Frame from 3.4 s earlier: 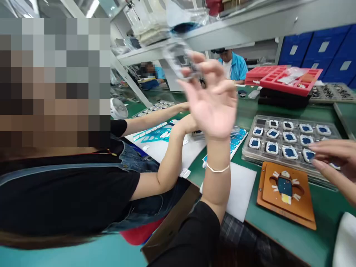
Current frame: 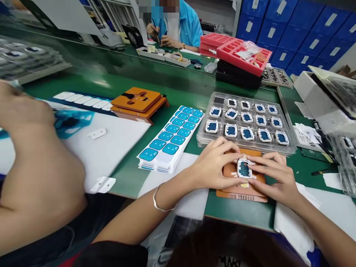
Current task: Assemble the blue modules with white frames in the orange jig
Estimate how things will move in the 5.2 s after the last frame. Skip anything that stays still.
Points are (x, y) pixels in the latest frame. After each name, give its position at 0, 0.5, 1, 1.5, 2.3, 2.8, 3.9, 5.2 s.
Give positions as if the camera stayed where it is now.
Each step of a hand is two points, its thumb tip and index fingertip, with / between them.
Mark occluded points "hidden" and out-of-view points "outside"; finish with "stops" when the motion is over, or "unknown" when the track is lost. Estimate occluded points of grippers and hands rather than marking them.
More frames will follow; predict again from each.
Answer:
white plastic frame: (244, 168) (246, 169) (259, 167) (264, 163) (275, 127) (221, 99) stops
blue module film: (244, 169) (246, 170) (259, 168) (264, 163) (273, 127) (220, 99) stops
blue module film: (171, 148) (171, 148) (171, 148) (171, 148) (171, 148) (171, 148) (167, 149) (245, 172)
left hand: (249, 185)/(246, 160) (250, 186)/(249, 160) (250, 192)/(257, 159) (247, 183)/(255, 167) (248, 194)/(247, 183) (245, 188)/(243, 177) stops
right hand: (251, 176)/(247, 168) (250, 176)/(248, 167) (260, 178)/(258, 156) (268, 173)/(260, 154) (270, 136)/(279, 119) (221, 101)/(219, 93) (176, 149)/(166, 142) (254, 120)/(244, 123)

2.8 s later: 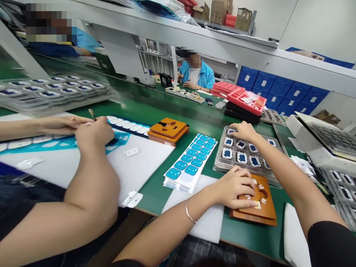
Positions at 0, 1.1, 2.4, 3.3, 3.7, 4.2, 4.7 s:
white plastic frame: (240, 135) (240, 135) (240, 135) (255, 140) (239, 152) (262, 188) (264, 191)
blue module film: (191, 170) (192, 169) (256, 192) (256, 194) (256, 194) (256, 193) (255, 190)
left hand: (257, 207)/(253, 198) (258, 209)/(258, 198) (257, 208)/(256, 197) (257, 210)/(258, 199) (257, 210)/(259, 199) (258, 209)/(256, 199) (256, 194)/(252, 188)
right hand: (232, 133)/(230, 127) (198, 170)/(192, 163) (259, 150)/(251, 152) (252, 144)/(250, 138) (243, 154)/(239, 155) (264, 189)/(257, 180) (270, 198)/(263, 185)

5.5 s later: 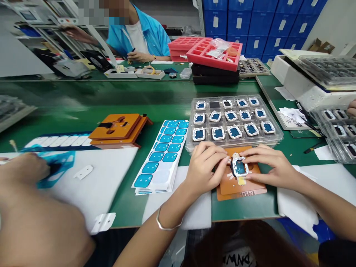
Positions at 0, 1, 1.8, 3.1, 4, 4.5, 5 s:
white plastic frame: (240, 168) (239, 167) (251, 159) (207, 97) (213, 103) stops
blue module film: (240, 168) (239, 167) (251, 159) (207, 97) (213, 103) stops
blue module film: (170, 156) (170, 156) (170, 156) (170, 156) (170, 152) (181, 147) (239, 170)
left hand: (226, 158)/(229, 160) (243, 181)/(241, 157) (241, 182)/(249, 160) (247, 196)/(242, 171) (247, 200)/(245, 173) (245, 193)/(243, 174) (237, 189)/(236, 174)
right hand: (246, 176)/(241, 165) (244, 177)/(241, 161) (256, 171)/(246, 149) (198, 99)/(201, 100) (178, 158)/(168, 150) (180, 146)/(185, 144) (251, 168)/(241, 175)

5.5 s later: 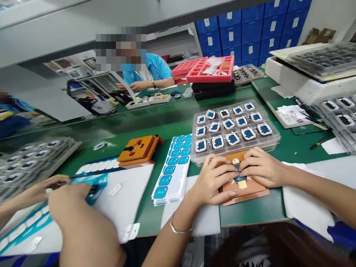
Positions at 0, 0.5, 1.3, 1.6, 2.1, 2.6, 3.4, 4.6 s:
white plastic frame: (224, 113) (224, 113) (224, 112) (225, 112) (240, 147) (248, 166) (244, 167) (238, 172)
left hand: (238, 195)/(241, 176) (242, 199)/(244, 177) (245, 200)/(243, 178) (244, 199)/(243, 178) (243, 199)/(242, 178) (238, 183)/(242, 173) (241, 199)/(239, 180) (239, 181)/(237, 167)
right hand: (250, 171)/(240, 179) (230, 121)/(223, 125) (219, 115)/(219, 112) (220, 115)/(220, 115) (242, 150)/(234, 143) (251, 170)/(245, 161) (251, 174)/(244, 163) (245, 179)/(240, 172)

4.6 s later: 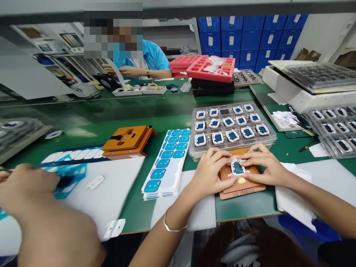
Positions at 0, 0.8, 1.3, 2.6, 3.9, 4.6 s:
white plastic frame: (238, 168) (253, 160) (252, 136) (227, 97) stops
blue module film: (238, 168) (250, 159) (251, 136) (219, 111) hidden hidden
clear plastic tray of frames: (229, 125) (229, 125) (229, 125) (230, 125) (234, 103) (230, 109)
left hand: (237, 176)/(236, 163) (247, 188)/(246, 152) (241, 174)/(241, 164) (197, 135)/(194, 125) (189, 137)/(187, 125) (192, 140)/(195, 136)
right hand: (243, 175)/(239, 168) (255, 164)/(245, 149) (252, 142)/(249, 127) (256, 112)/(256, 115) (264, 101)/(264, 99) (260, 104)/(263, 105)

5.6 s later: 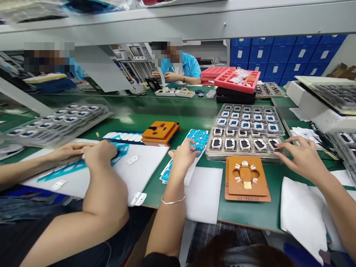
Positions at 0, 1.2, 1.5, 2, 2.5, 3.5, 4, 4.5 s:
white plastic frame: (274, 145) (253, 167) (253, 168) (253, 167) (247, 174) (246, 174) (261, 167) (278, 143)
blue module film: (193, 148) (246, 175) (246, 177) (246, 176) (246, 174) (247, 173) (260, 166) (278, 143)
left hand: (197, 151)/(195, 145) (243, 183)/(247, 176) (244, 190)/(247, 179) (247, 193)/(248, 179) (248, 185)/(242, 163) (249, 188)/(251, 163) (247, 198)/(259, 171) (202, 148)/(193, 146)
right hand: (277, 152)/(278, 149) (261, 175)/(260, 176) (259, 175)/(258, 167) (261, 172)/(255, 166) (253, 179)/(248, 170) (250, 181)/(248, 169) (268, 170)/(260, 160) (279, 147)/(279, 139)

